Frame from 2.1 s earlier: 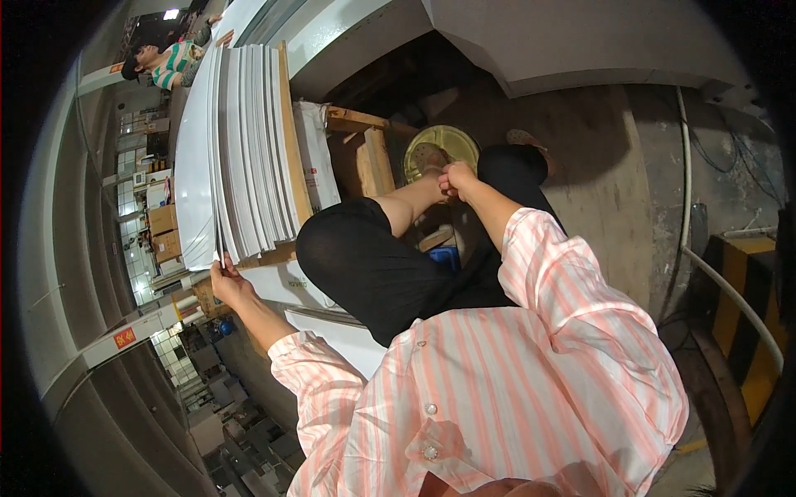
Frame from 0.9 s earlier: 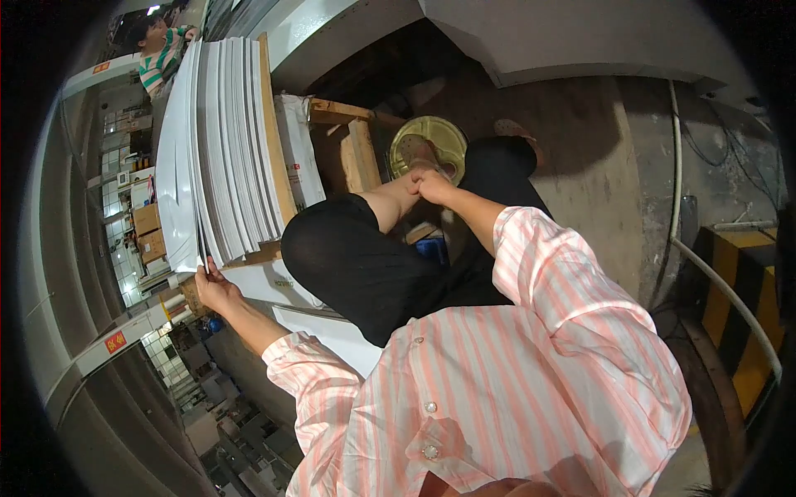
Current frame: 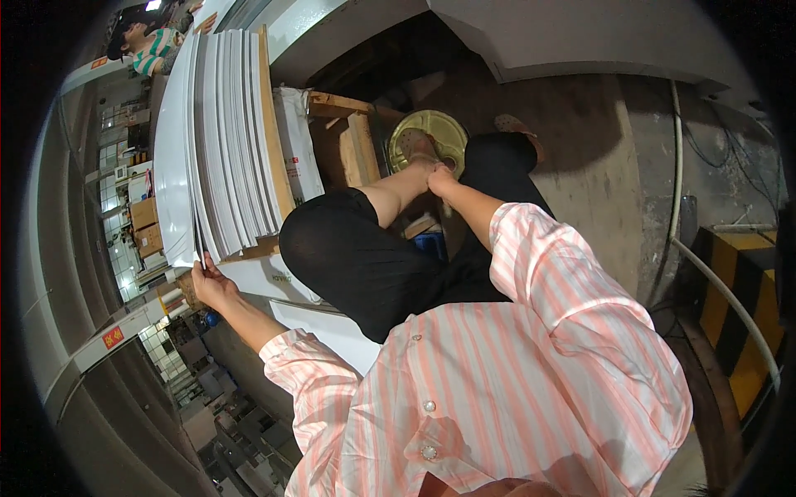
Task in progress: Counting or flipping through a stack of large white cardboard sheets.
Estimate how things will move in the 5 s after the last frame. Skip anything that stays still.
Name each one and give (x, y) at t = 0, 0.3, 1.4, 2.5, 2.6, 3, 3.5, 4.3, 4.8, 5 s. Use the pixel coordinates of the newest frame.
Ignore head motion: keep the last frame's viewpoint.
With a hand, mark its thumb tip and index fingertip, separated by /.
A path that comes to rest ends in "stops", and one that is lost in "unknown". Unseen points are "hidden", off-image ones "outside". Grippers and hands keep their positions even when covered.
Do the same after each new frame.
bunch of large white cardboard sheets: (177, 154) (175, 156) (176, 151) (177, 151) (172, 163) (177, 148) (173, 161) (153, 230) (155, 239) (154, 247)
left hand: (194, 262)/(199, 258) (194, 266)/(199, 261) (194, 263)/(199, 260) (194, 261)/(199, 257) (193, 269)/(199, 264) (195, 260)/(200, 256) (194, 259)/(199, 256) (213, 238)/(216, 233) (209, 238)/(214, 231) (209, 245)/(209, 233)
right hand: (424, 177)/(431, 167) (419, 180)/(425, 172) (424, 173)/(419, 161) (425, 172)/(431, 159) (420, 179)/(423, 167) (434, 170)/(433, 162) (432, 167)/(433, 156) (195, 228)/(187, 222) (200, 224)/(197, 218) (205, 243)/(199, 241)

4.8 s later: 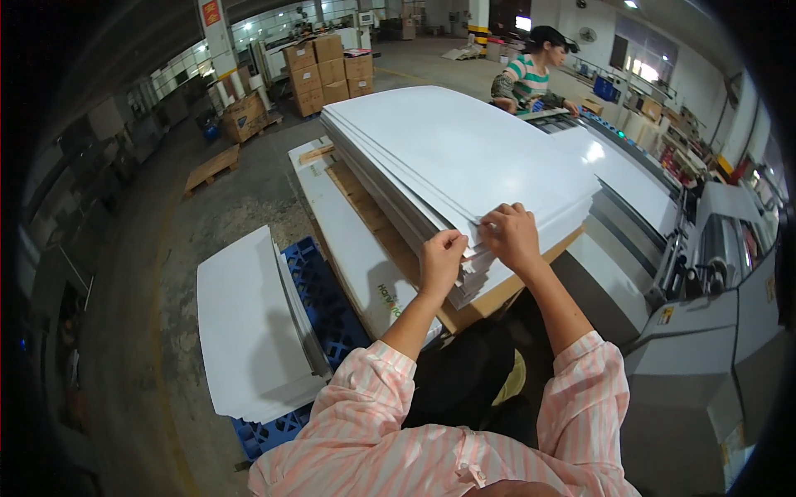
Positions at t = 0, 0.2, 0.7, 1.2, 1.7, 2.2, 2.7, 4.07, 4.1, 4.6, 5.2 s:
bunch of large white cardboard sheets: (458, 154) (452, 151) (449, 152) (451, 150) (447, 150) (448, 143) (445, 138) (454, 151) (452, 151) (461, 151) (453, 151)
left hand: (464, 235)/(466, 238) (456, 235)/(462, 230) (434, 232)/(432, 223) (457, 236)/(445, 221) (462, 234)/(467, 248) (467, 247)/(463, 254) (466, 244)/(465, 230) (458, 241)/(459, 234) (457, 242)/(458, 234) (467, 265)/(467, 245) (465, 264)/(463, 244)
right hand: (484, 229)/(487, 223) (470, 238)/(469, 229) (467, 236)/(472, 235) (470, 226)/(477, 229) (481, 223)/(479, 206) (482, 220)/(482, 215) (506, 169)/(493, 186) (487, 235)/(472, 216) (489, 238)/(471, 216) (484, 209)/(483, 206) (489, 229)/(486, 219)

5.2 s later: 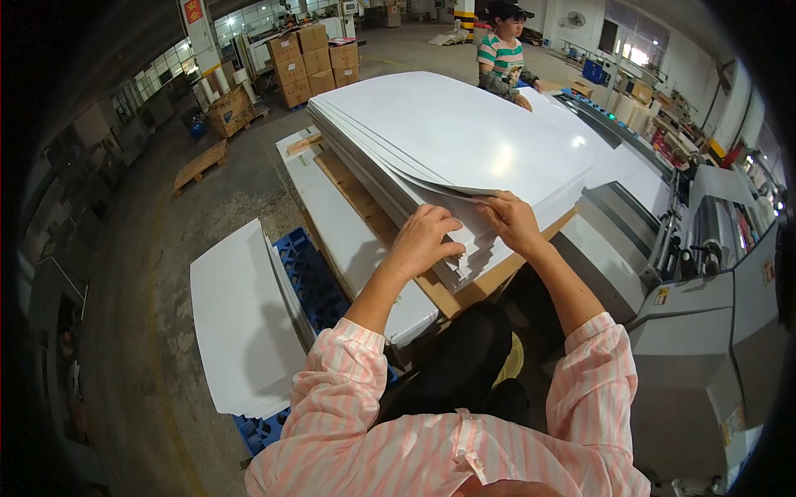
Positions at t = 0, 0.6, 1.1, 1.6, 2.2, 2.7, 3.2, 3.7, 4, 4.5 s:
bunch of large white cardboard sheets: (445, 134) (446, 131) (444, 131) (478, 137) (504, 146) (501, 143) (501, 142) (480, 141) (485, 141) (465, 127)
left hand: (461, 247)/(458, 227) (440, 211)/(423, 196) (442, 207)/(429, 200) (441, 220)/(439, 217) (423, 205)/(429, 202) (428, 203)/(430, 196) (439, 209)/(443, 210) (446, 224)/(443, 225) (443, 218)/(445, 217) (459, 226)/(456, 212)
right hand: (484, 211)/(481, 202) (476, 214)/(471, 204) (468, 196)/(481, 203) (456, 183)/(455, 178) (455, 212)/(448, 203) (445, 203)/(460, 203) (460, 177)/(461, 179) (459, 209)/(457, 205) (457, 218)/(456, 205) (476, 190)/(473, 184)

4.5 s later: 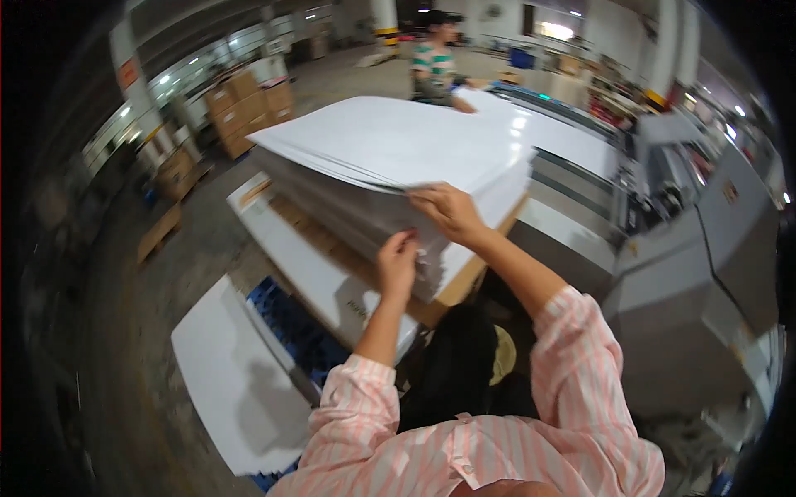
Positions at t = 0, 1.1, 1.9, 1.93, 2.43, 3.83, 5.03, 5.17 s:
bunch of large white cardboard sheets: (398, 144) (376, 153) (370, 159) (371, 159) (373, 158) (377, 148) (375, 160) (375, 160)
left hand: (414, 240)/(409, 227) (397, 233)/(390, 225) (413, 238)/(417, 237) (412, 237)/(416, 233) (403, 234)/(378, 222) (416, 230)/(423, 238) (402, 235)/(401, 221) (402, 233)/(400, 221)
right hand: (422, 202)/(418, 197) (426, 215)/(432, 206) (426, 227)/(421, 217) (425, 230)/(420, 220) (430, 223)/(423, 217) (430, 201)/(428, 197) (444, 230)/(422, 220) (440, 233)/(426, 224)

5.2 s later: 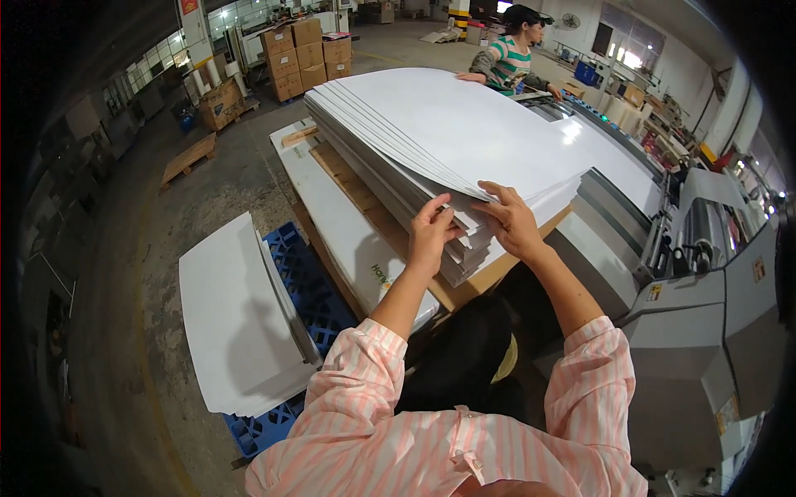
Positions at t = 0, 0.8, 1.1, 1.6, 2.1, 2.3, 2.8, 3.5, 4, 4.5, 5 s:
left hand: (451, 210)/(451, 198) (449, 204)/(454, 211) (464, 215)/(468, 224) (453, 212)/(462, 215) (457, 204)/(464, 215) (455, 208)/(462, 218) (456, 212)/(463, 225) (465, 212)/(468, 209) (460, 215)/(467, 224) stops
right hand: (489, 220)/(478, 207) (480, 196)/(487, 188) (476, 183)/(478, 184) (485, 208)/(474, 195) (483, 211)/(476, 204) (474, 206)/(480, 202) (504, 140)/(494, 154) (482, 186)/(484, 182) (481, 229)/(480, 222) (484, 193)/(480, 189) (466, 196)/(464, 196)

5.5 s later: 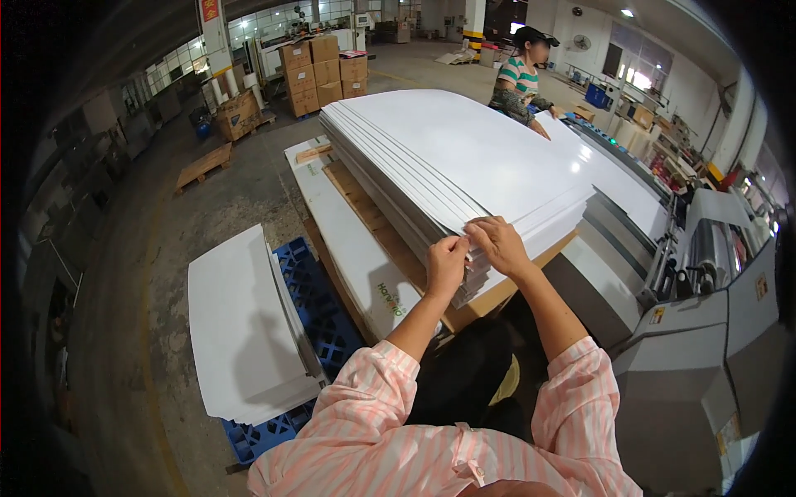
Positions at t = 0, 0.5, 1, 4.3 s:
bunch of large white cardboard sheets: (453, 157) (484, 167) (512, 170) (516, 152)
left hand: (468, 238)/(472, 249) (445, 231)/(449, 232) (443, 216)/(440, 215) (396, 183)/(394, 183)
right hand: (473, 230)/(470, 230) (476, 250)/(475, 237) (565, 383)/(551, 381) (529, 415)/(519, 408)

